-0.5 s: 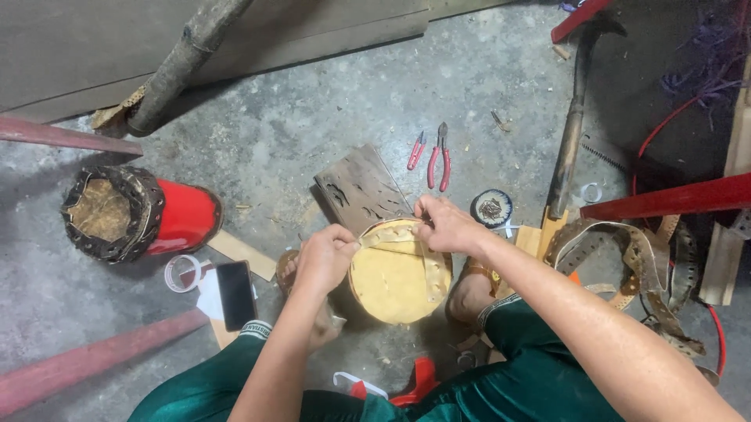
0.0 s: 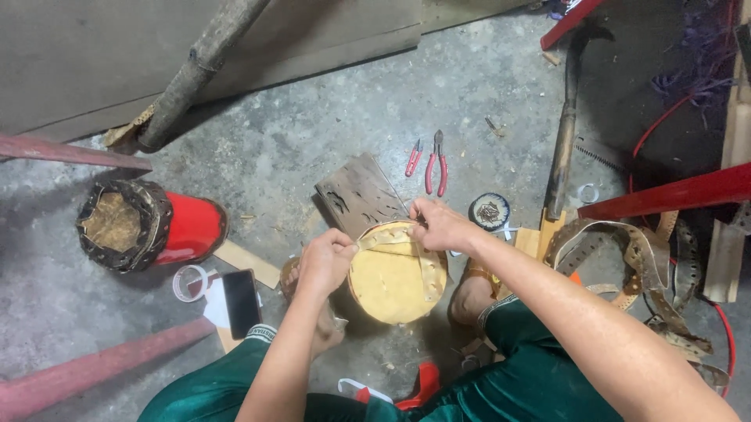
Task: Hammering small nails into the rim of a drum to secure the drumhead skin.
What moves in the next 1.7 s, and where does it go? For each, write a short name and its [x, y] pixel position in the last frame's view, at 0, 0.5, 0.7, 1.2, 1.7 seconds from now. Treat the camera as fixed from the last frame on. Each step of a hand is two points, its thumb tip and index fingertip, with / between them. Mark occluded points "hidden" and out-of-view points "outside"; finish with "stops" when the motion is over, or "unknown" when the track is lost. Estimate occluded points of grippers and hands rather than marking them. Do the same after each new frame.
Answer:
left hand: [352, 251]/[352, 249] [348, 254]/[346, 259] [349, 256]/[342, 264] [344, 253]/[339, 262] [352, 252]/[350, 250]

